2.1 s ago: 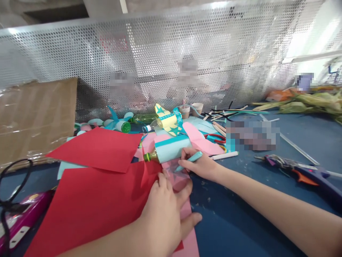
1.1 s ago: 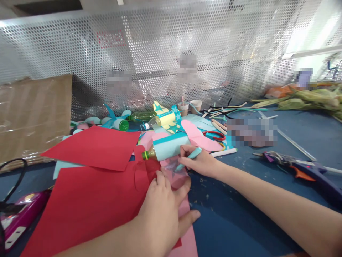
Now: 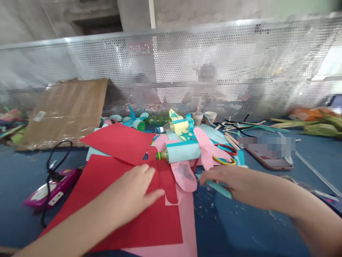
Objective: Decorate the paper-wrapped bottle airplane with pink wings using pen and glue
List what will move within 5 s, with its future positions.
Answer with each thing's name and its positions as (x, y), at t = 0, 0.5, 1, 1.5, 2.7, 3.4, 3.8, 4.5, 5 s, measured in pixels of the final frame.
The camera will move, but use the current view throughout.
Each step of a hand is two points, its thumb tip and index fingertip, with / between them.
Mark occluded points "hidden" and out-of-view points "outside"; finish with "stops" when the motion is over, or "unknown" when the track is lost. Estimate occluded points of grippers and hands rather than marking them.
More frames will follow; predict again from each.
light blue pen: (215, 186) (214, 200) stops
left hand: (161, 190)/(155, 176) (156, 173)/(148, 172) (155, 175)/(152, 163) (156, 160)/(155, 155) (157, 162)/(154, 153) (152, 147)/(159, 152) (148, 148)/(156, 152) (156, 150)/(157, 150) (158, 148)/(159, 148)
right hand: (222, 185)/(202, 188) (181, 165)/(172, 157) (177, 163)/(169, 146) (178, 163)/(170, 146) (176, 161)/(169, 145) (176, 162)/(169, 147) (175, 162)/(168, 146) (177, 163)/(168, 146) (184, 157)/(170, 143)

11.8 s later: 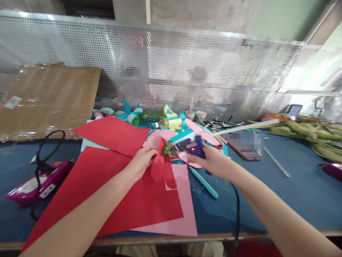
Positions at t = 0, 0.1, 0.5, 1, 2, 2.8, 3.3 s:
red paper propeller: hidden (159, 156) (160, 155) (160, 155) (160, 153) (156, 150) (155, 145)
dark blue hot glue gun: (191, 147) (220, 149) (282, 170) (265, 175) stops
right hand: (187, 155)/(189, 159) (209, 153)/(208, 158) (264, 172)/(271, 177) unknown

